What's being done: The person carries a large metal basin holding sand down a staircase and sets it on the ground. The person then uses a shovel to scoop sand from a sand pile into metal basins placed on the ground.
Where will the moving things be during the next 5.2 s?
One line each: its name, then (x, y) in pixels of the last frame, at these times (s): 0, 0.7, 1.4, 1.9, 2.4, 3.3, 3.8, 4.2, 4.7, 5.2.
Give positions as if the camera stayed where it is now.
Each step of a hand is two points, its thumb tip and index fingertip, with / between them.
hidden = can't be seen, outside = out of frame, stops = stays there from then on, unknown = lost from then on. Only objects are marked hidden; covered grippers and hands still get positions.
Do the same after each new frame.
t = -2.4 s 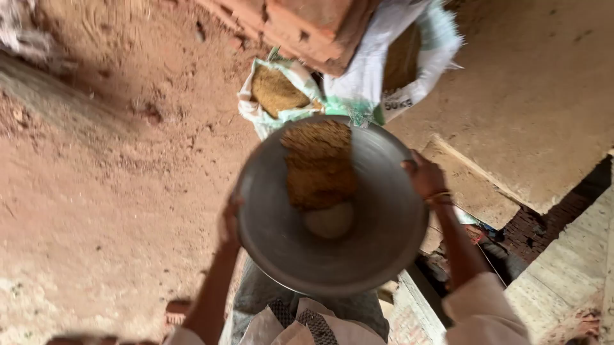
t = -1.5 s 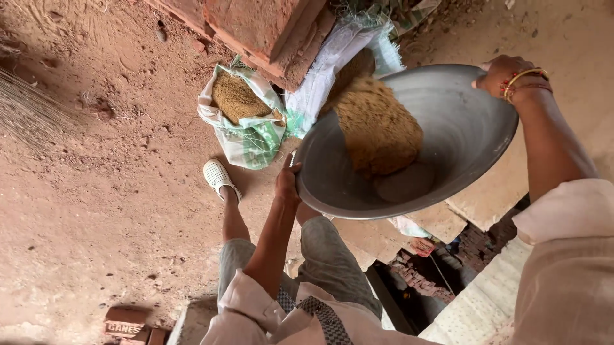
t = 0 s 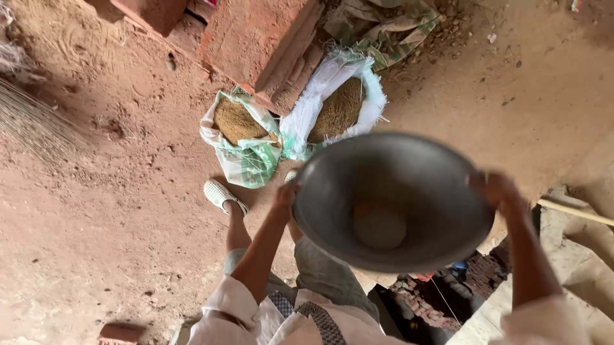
large metal basin: (393, 203) (383, 201) (359, 187) stops
small green and white sack of sand: (242, 136) (242, 136) (242, 136) (249, 138) (226, 138) (236, 148) (231, 151) (237, 158) (248, 159) (260, 163)
left hand: (299, 180)/(300, 172) (266, 190)/(267, 190) (209, 146)/(192, 137) (212, 126)/(204, 128) (168, 133)/(170, 145) (206, 179)/(205, 190) (218, 161)/(200, 137) (208, 149)/(205, 148) (209, 151)/(204, 154) (225, 138)/(224, 136)
right hand: (465, 179)/(474, 180) (385, 230)/(383, 233) (319, 205)/(305, 199) (276, 142)/(277, 148) (265, 146)/(262, 151) (258, 161)/(261, 170) (264, 177)/(268, 186) (279, 196)/(279, 196) (294, 183)/(298, 190) (284, 196)/(287, 199)

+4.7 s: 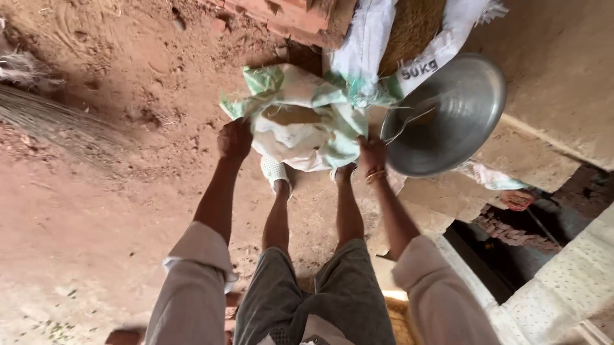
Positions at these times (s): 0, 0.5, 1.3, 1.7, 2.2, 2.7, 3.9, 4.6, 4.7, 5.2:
small green and white sack of sand: (297, 117) (311, 118) (297, 123) (297, 123) (297, 123) (297, 123) (297, 123) (296, 131) (298, 128) (294, 134)
large white 50 kg sack of sand: (413, 43) (413, 43) (423, 31) (419, 28) (395, 58) (398, 59) (406, 55) (417, 85) stops
left hand: (249, 119)/(244, 123) (264, 97)/(261, 94) (389, 65)/(352, 66) (347, 101)/(342, 98) (343, 116)/(335, 111) (348, 109)/(340, 111) (350, 108)/(345, 112) (259, 138)/(263, 148) (246, 136)/(250, 148) (284, 192)/(270, 188)
right hand: (359, 135)/(365, 142) (349, 153)/(353, 154) (441, 56)/(427, 81) (461, 52)/(455, 67) (439, 95)/(440, 102) (461, 96)/(458, 105) (398, 107)/(397, 98) (348, 143)/(354, 150) (356, 138)/(360, 149) (373, 178)/(371, 177)

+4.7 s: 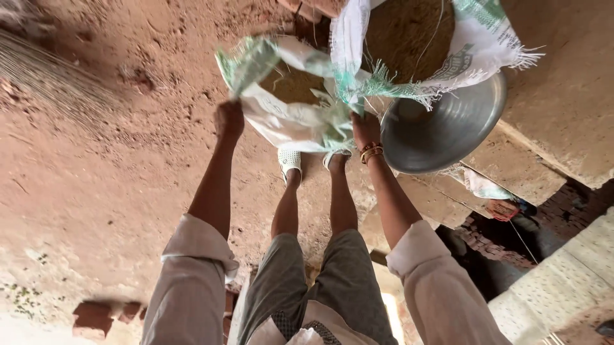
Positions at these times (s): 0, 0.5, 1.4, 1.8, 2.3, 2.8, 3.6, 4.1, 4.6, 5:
large metal basin: (443, 121) (443, 121) (468, 108) (512, 194) (376, 234) (341, 230) (434, 249) outside outside outside
left hand: (237, 98)/(240, 112) (271, 158)/(256, 156) (316, 200)/(313, 197) (397, 155)/(392, 156) (283, 194)/(295, 192) (226, 184)/(242, 185) (315, 153)/(327, 132) outside outside outside
right hand: (352, 111)/(354, 124) (364, 157)/(362, 157) (451, 145)/(451, 140) (516, 276)/(500, 255) outside/(435, 342) (390, 302)/(392, 293) outside outside outside outside

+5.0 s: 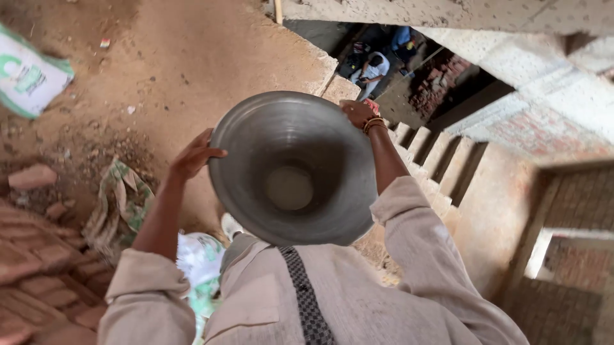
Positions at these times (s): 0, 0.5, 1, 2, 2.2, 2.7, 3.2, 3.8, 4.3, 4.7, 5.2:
large metal basin: (296, 170) (282, 142) (333, 151) (328, 174) (325, 177) (350, 175) (375, 176) (403, 189) (432, 192) (448, 214) (468, 219)
left hand: (224, 153)/(225, 132) (216, 91)/(229, 73) (296, 87)/(308, 71) (372, 129)/(378, 133) (378, 138)/(387, 142) (405, 138)/(413, 141) (423, 144)/(425, 148) (448, 167)/(450, 170) (482, 187)/(483, 185) (496, 205)/(496, 199) (514, 208)/(513, 202)
right hand: (341, 104)/(340, 101) (353, 114)/(369, 112) (407, 156)/(410, 166) (382, 226)/(373, 240) (365, 237)/(356, 250) (381, 239)/(372, 252) (410, 233)/(400, 244) (430, 240)/(422, 248) (470, 236)/(459, 246) (482, 254)/(472, 266) (504, 257)/(493, 268)

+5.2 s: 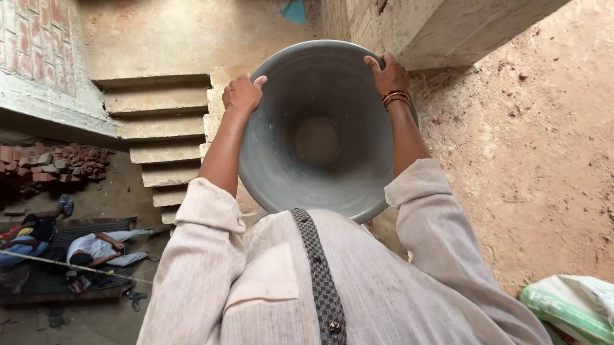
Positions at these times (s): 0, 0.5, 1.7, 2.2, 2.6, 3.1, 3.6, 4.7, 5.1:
large metal basin: (326, 132) (291, 104) (293, 53) (280, 23) (270, 8) outside outside outside outside
left hand: (264, 77)/(247, 78) (232, 61)/(220, 66) (252, 5)/(242, 14) outside outside outside outside outside outside
right hand: (364, 56)/(380, 62) (317, 37)/(331, 40) (330, 2)/(341, 8) outside outside outside outside outside outside

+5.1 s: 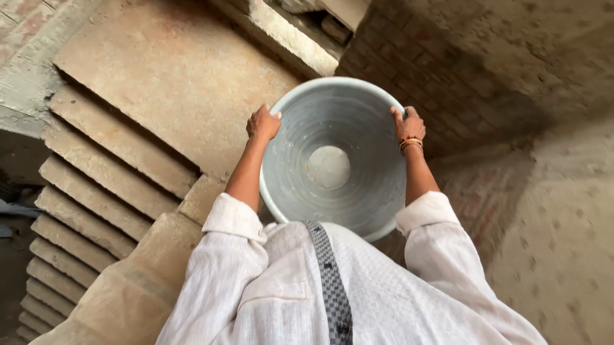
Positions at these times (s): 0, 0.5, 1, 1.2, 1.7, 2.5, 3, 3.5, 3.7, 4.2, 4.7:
large metal basin: (336, 161) (340, 146) (321, 113) (303, 82) (233, 31) outside outside outside outside outside outside
left hand: (279, 113)/(268, 111) (283, 109)/(271, 104) (255, 100)/(239, 100) (234, 81)/(220, 84) (164, 47)/(161, 65) (75, 31)/(89, 54) (34, 56)/(48, 77) outside outside outside outside
right hand: (392, 106)/(403, 110) (391, 94)/(399, 97) (355, 45)/(365, 46) (330, 11)/(341, 11) outside outside outside outside outside outside outside

